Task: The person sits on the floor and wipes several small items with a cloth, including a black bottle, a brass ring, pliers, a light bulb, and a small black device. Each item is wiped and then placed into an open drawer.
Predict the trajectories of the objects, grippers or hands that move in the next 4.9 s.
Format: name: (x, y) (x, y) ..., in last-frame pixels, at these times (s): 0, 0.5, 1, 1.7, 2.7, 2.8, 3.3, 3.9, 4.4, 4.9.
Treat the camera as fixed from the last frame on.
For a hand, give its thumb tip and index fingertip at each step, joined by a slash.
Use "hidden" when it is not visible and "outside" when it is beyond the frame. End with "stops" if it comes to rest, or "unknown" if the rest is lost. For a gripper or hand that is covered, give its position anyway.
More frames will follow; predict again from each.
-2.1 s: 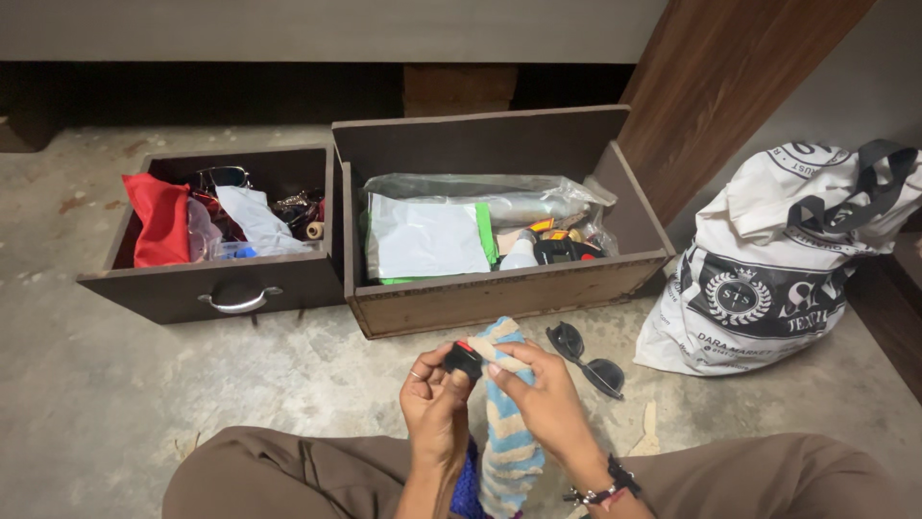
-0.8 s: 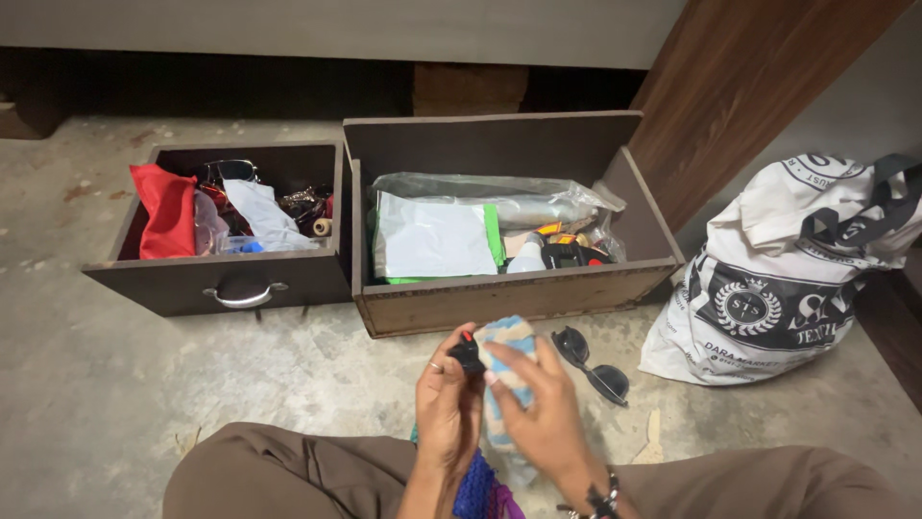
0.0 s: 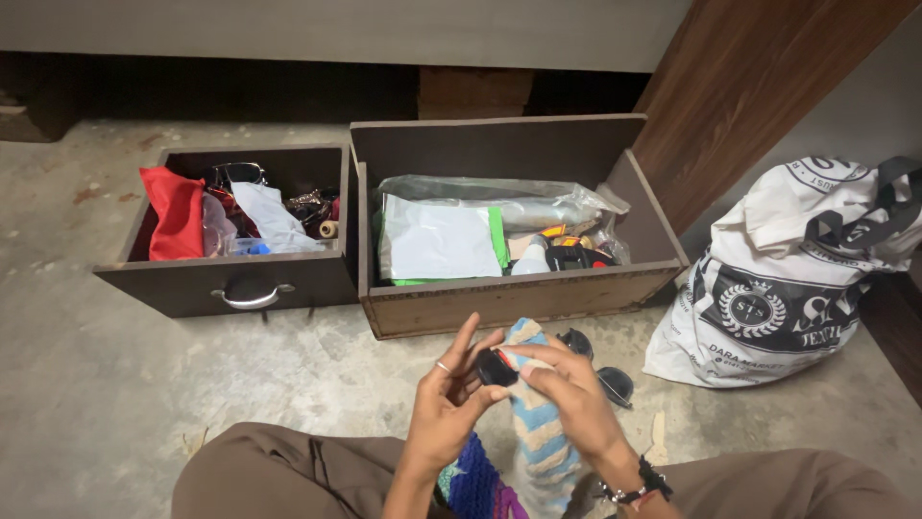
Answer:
small round black device: (496, 366) (498, 368) (479, 355) (496, 361) (471, 349) (476, 358) (475, 360) (474, 362) (455, 338) (472, 358)
blue and beige striped cloth: (539, 418) (533, 382) (525, 388) (529, 396) (502, 425) (505, 410) (481, 367) (492, 338) (515, 400) (484, 324)
left hand: (504, 391)/(473, 317) (506, 388)/(470, 313) (491, 370)/(447, 310) (471, 354)/(491, 346) (450, 352)/(469, 334) (459, 352)/(480, 334) (441, 355)/(456, 335) (454, 352)/(473, 331) (422, 338)/(451, 317) (448, 337)/(480, 319)
right hand: (531, 372)/(506, 356) (524, 357)/(506, 330) (529, 388)/(499, 366) (528, 346)/(526, 320) (492, 390)/(489, 359) (501, 373)/(496, 342) (497, 397)/(466, 367) (499, 369)/(474, 336) (515, 323)/(502, 315) (488, 362)/(470, 338)

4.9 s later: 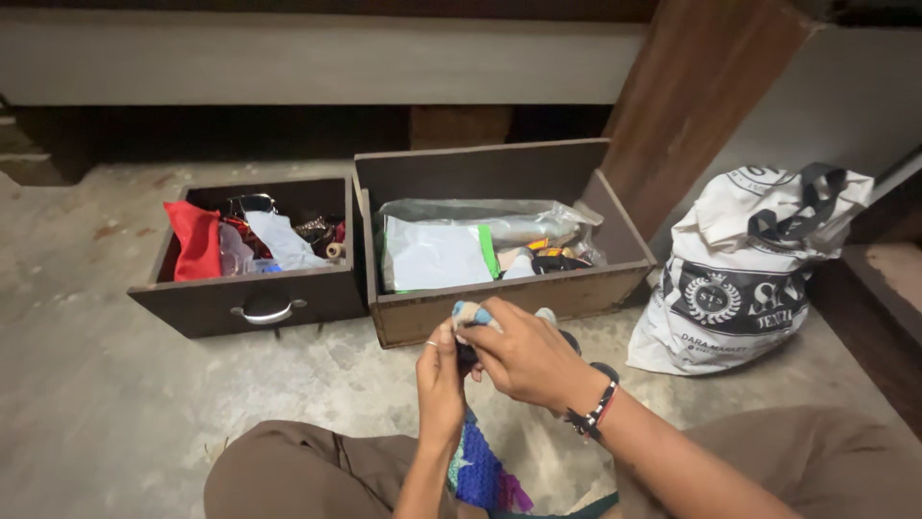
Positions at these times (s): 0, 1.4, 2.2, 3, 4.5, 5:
small round black device: (465, 352) (511, 279) (503, 290) (506, 298) (576, 234) hidden
blue and beige striped cloth: (474, 317) (559, 320) (527, 333) (536, 291) (654, 289) (655, 284)
left hand: (443, 333)/(471, 318) (495, 278)/(506, 254) (501, 301)/(504, 278) (500, 298)/(508, 280) (575, 247)/(574, 235) (578, 245)/(578, 238)
right hand: (479, 350)/(463, 330) (546, 291)/(542, 272) (519, 313)/(514, 302) (528, 301)/(521, 285) (680, 226)/(673, 224) (674, 227)/(666, 226)

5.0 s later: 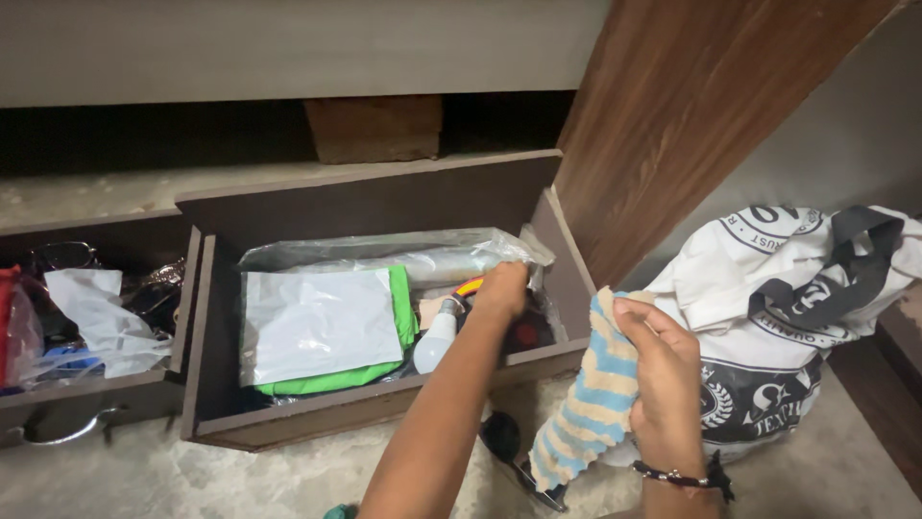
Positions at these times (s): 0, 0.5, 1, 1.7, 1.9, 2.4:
blue and beige striped cloth: (592, 392) (593, 398) (609, 447) (700, 450) (691, 437) (741, 450)
white tote bag with black print: (756, 324) (756, 324) (756, 324) (728, 319) (746, 311) (792, 326)
left hand: (519, 285)/(520, 275) (511, 284)/(524, 239) (556, 374)/(549, 301) (679, 327)/(666, 261) (713, 273)/(706, 255) (803, 261)/(797, 247)
right hand: (621, 310)/(611, 303) (622, 315)/(611, 315) (634, 338)/(635, 367) (777, 399)/(799, 366) (769, 400)/(780, 370) (831, 419)/(846, 391)

